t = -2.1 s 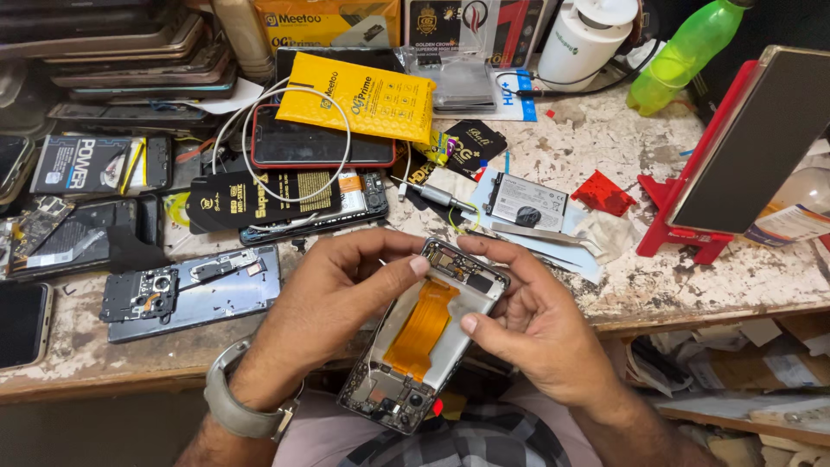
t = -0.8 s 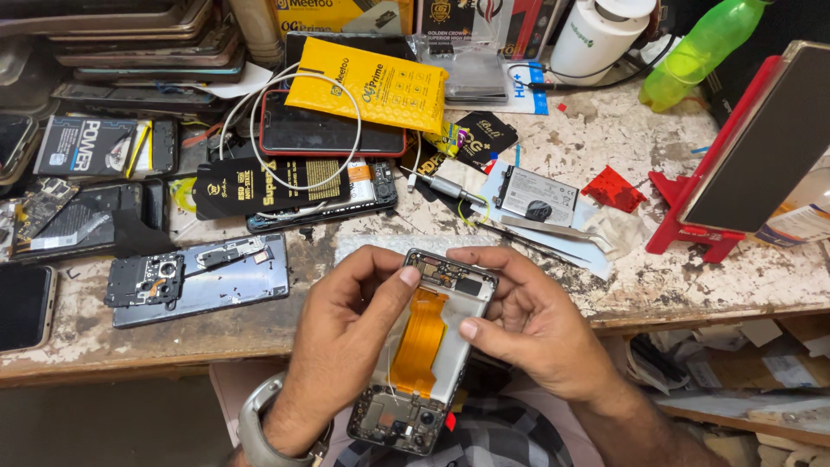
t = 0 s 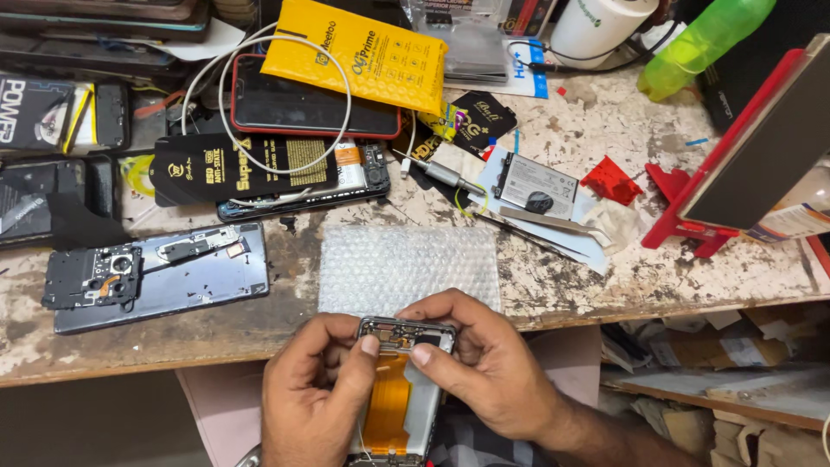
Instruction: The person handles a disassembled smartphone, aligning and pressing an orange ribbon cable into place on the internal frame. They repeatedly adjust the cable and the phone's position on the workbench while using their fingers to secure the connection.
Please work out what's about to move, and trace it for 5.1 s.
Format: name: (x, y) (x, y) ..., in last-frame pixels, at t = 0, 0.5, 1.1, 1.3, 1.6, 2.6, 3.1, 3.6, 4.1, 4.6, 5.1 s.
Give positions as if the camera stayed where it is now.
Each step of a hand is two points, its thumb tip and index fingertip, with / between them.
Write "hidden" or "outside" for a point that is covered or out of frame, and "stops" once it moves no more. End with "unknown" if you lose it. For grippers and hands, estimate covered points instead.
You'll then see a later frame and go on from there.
disassembled smartphone frame with orange ribbon cable: (397, 405) (395, 384) (372, 371) (372, 372) (369, 368) (372, 374) (373, 375) (347, 393) (270, 466) (270, 457) (310, 431)
left hand: (371, 345)/(371, 338) (369, 332)/(368, 327) (348, 308)/(352, 305) (344, 312)/(353, 304) (342, 310)/(348, 305) (347, 316)/(356, 308) (349, 316)/(356, 311) (335, 319)/(338, 315) (227, 398)/(236, 384) (223, 388)/(236, 373) (269, 376)/(285, 357)
right hand: (422, 353)/(410, 322) (424, 331)/(415, 301) (452, 267)/(438, 240) (465, 239)/(452, 220) (429, 283)/(419, 255) (378, 307)/(375, 285) (372, 304)/(376, 286) (353, 307)/(348, 286) (153, 294)/(142, 259) (162, 288)/(157, 258) (292, 388)/(280, 368)

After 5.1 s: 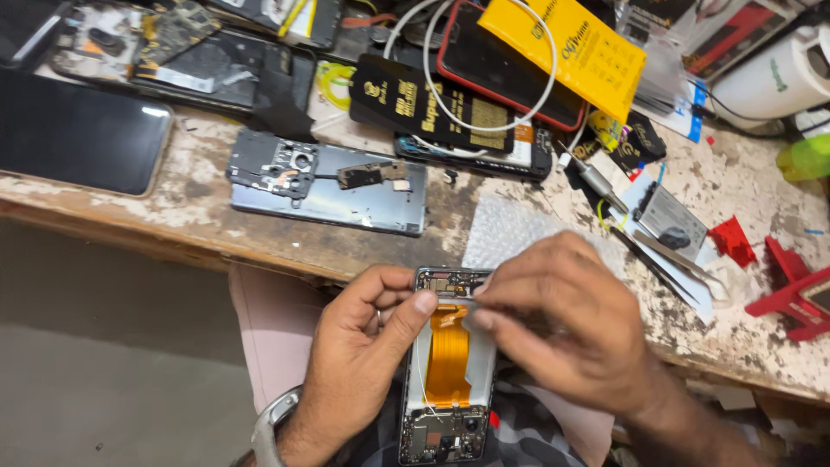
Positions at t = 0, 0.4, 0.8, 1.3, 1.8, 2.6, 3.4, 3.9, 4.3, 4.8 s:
disassembled smartphone frame with orange ribbon cable: (450, 365) (478, 365) (488, 358) (481, 368) (481, 369) (481, 377) (486, 376) stops
small thin metal bracket: (456, 301) (473, 307) (478, 304) (472, 304) (474, 307) (475, 312) (479, 313) stops
left hand: (425, 303)/(432, 291) (451, 316)/(455, 293) (461, 339)/(460, 270) (452, 324)/(453, 262) (463, 326)/(462, 271) (472, 333)/(478, 272) (476, 336)/(477, 270) (480, 340)/(481, 275) stops
right hand: (477, 318)/(488, 297) (489, 322)/(499, 306) (493, 310)/(506, 299) (487, 319)/(501, 310) (494, 314)/(507, 298) (496, 315)/(497, 280) (494, 317)/(492, 280) (502, 317)/(497, 282) (506, 329)/(506, 314) (506, 324)/(510, 310)

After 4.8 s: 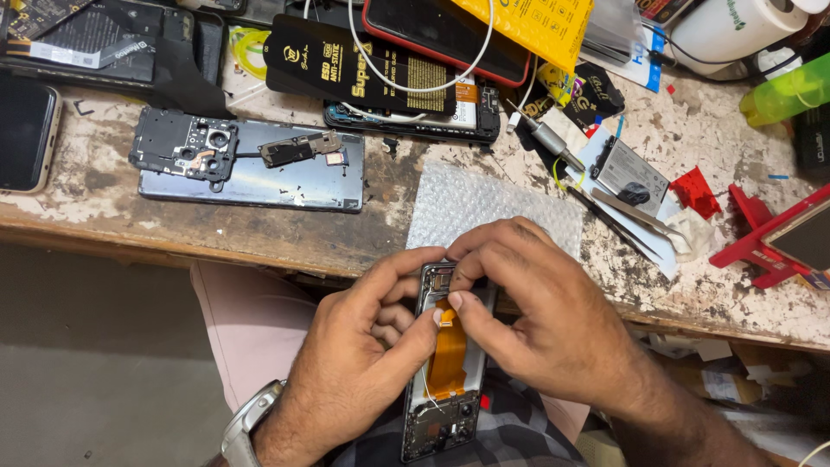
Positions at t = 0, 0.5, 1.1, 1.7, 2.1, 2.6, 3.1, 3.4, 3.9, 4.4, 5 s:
disassembled smartphone frame with orange ribbon cable: (447, 359) (451, 360) (459, 362) stops
left hand: (435, 322)/(438, 252) (434, 326)/(439, 255) (440, 329)/(443, 256) (439, 331)/(443, 262) (439, 328)/(443, 262) (444, 325)/(450, 261) (441, 328)/(449, 266) (447, 330)/(451, 268) (444, 323)/(453, 266) (447, 323)/(453, 264) (437, 324)/(445, 263)
right hand: (462, 303)/(467, 288) (456, 304)/(478, 290) (461, 297)/(466, 270) (454, 297)/(467, 269) (492, 290)/(481, 249) (473, 298)/(466, 251) (469, 300)/(464, 263) (477, 296)/(474, 259) (488, 283)/(481, 253) (484, 296)/(489, 257) (475, 325)/(474, 302)

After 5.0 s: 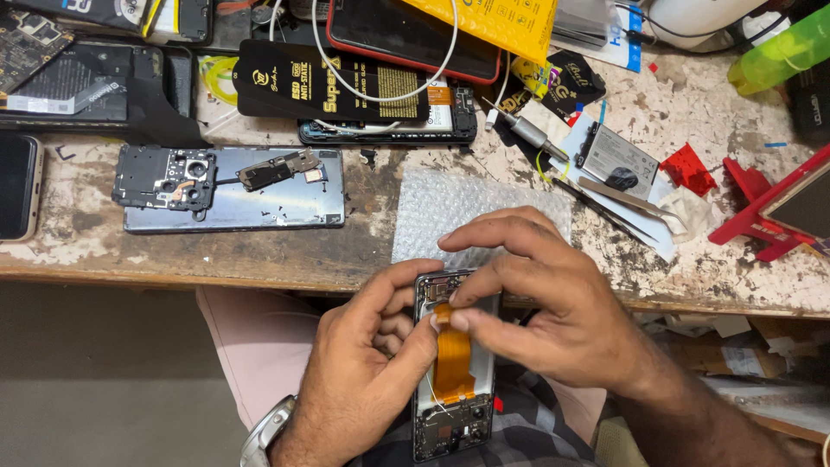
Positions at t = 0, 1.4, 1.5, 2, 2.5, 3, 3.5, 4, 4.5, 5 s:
disassembled smartphone frame with orange ribbon cable: (455, 365) (461, 374) (465, 370) (463, 368) (467, 371) (469, 371) (473, 373) (472, 375) (467, 368) (471, 375)
left hand: (428, 328)/(433, 266) (453, 331)/(451, 272) (448, 332)/(447, 269) (441, 331)/(440, 271) (448, 333)/(447, 277) (457, 345)/(450, 277) (453, 345)/(448, 279) (456, 349)/(455, 280) (439, 332)/(435, 272) (439, 335)/(441, 275)
right hand: (464, 327)/(461, 304) (463, 296)/(465, 257) (456, 293)/(459, 254) (471, 308)/(475, 293) (466, 302)/(469, 269) (468, 308)/(466, 274) (472, 306)/(469, 276) (469, 310)/(473, 279) (469, 322)/(477, 287) (467, 319)/(488, 286)

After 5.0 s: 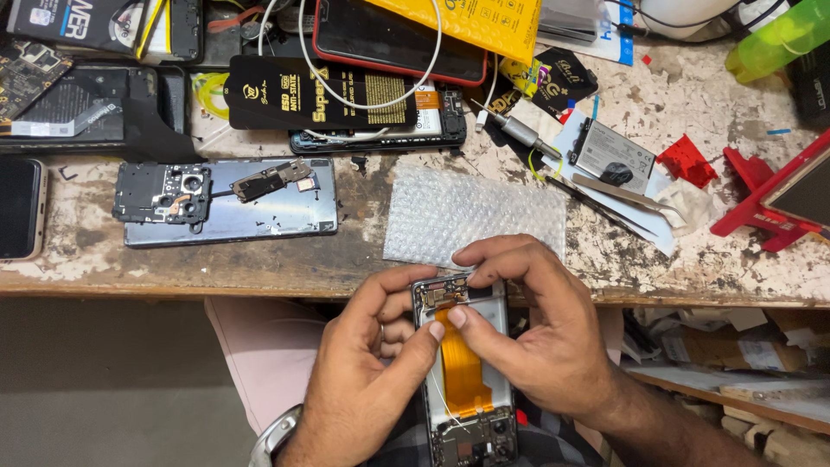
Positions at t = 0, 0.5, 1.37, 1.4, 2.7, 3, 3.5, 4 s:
disassembled smartphone frame with orange ribbon cable: (466, 371) (469, 374) (480, 366) (480, 366) (480, 364) (481, 365) stops
left hand: (434, 333)/(434, 274) (437, 335)/(436, 274) (453, 343)/(447, 282) (453, 344)/(447, 282) (467, 354)/(451, 287) (464, 354)/(451, 286) (467, 361)/(453, 292) (464, 350)/(454, 282)
right hand: (460, 316)/(478, 282) (457, 320)/(475, 291) (466, 307)/(471, 277) (467, 306)/(470, 278) (476, 315)/(481, 288) (476, 315)/(477, 287) (474, 316)/(476, 295) (489, 298)/(489, 282)

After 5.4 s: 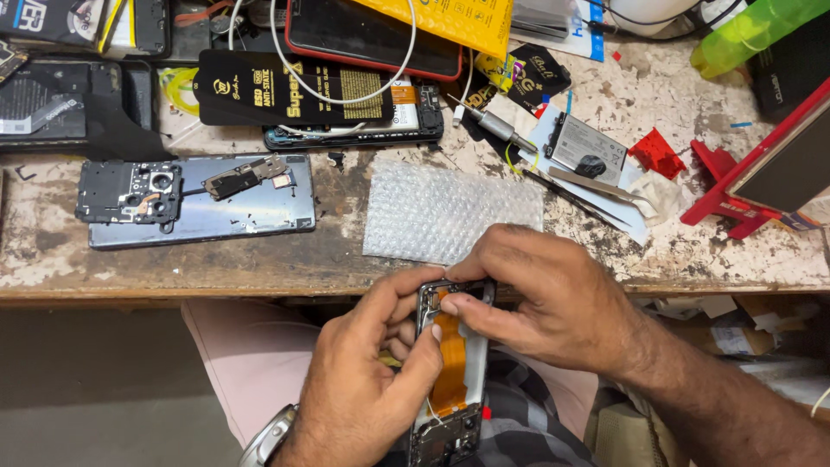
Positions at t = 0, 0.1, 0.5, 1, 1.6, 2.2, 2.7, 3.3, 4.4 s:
disassembled smartphone frame with orange ribbon cable: (451, 376) (450, 378) (453, 364) (452, 359) (454, 350) (459, 348) (465, 345) (464, 341) (469, 334)
left hand: (436, 331)/(435, 267) (431, 334)/(432, 267) (429, 329)/(425, 268) (433, 331)/(428, 266) (446, 336)/(434, 268) (449, 346)/(441, 276) (446, 349)/(444, 285) (444, 351)/(455, 300) (450, 348)/(450, 293)
right hand: (456, 311)/(464, 280) (454, 313)/(464, 284) (463, 312)/(467, 289) (463, 315)/(467, 300) (454, 318)/(471, 296) (466, 320)/(481, 307) (476, 329)/(481, 272) (478, 335)/(490, 294) (458, 337)/(478, 289)

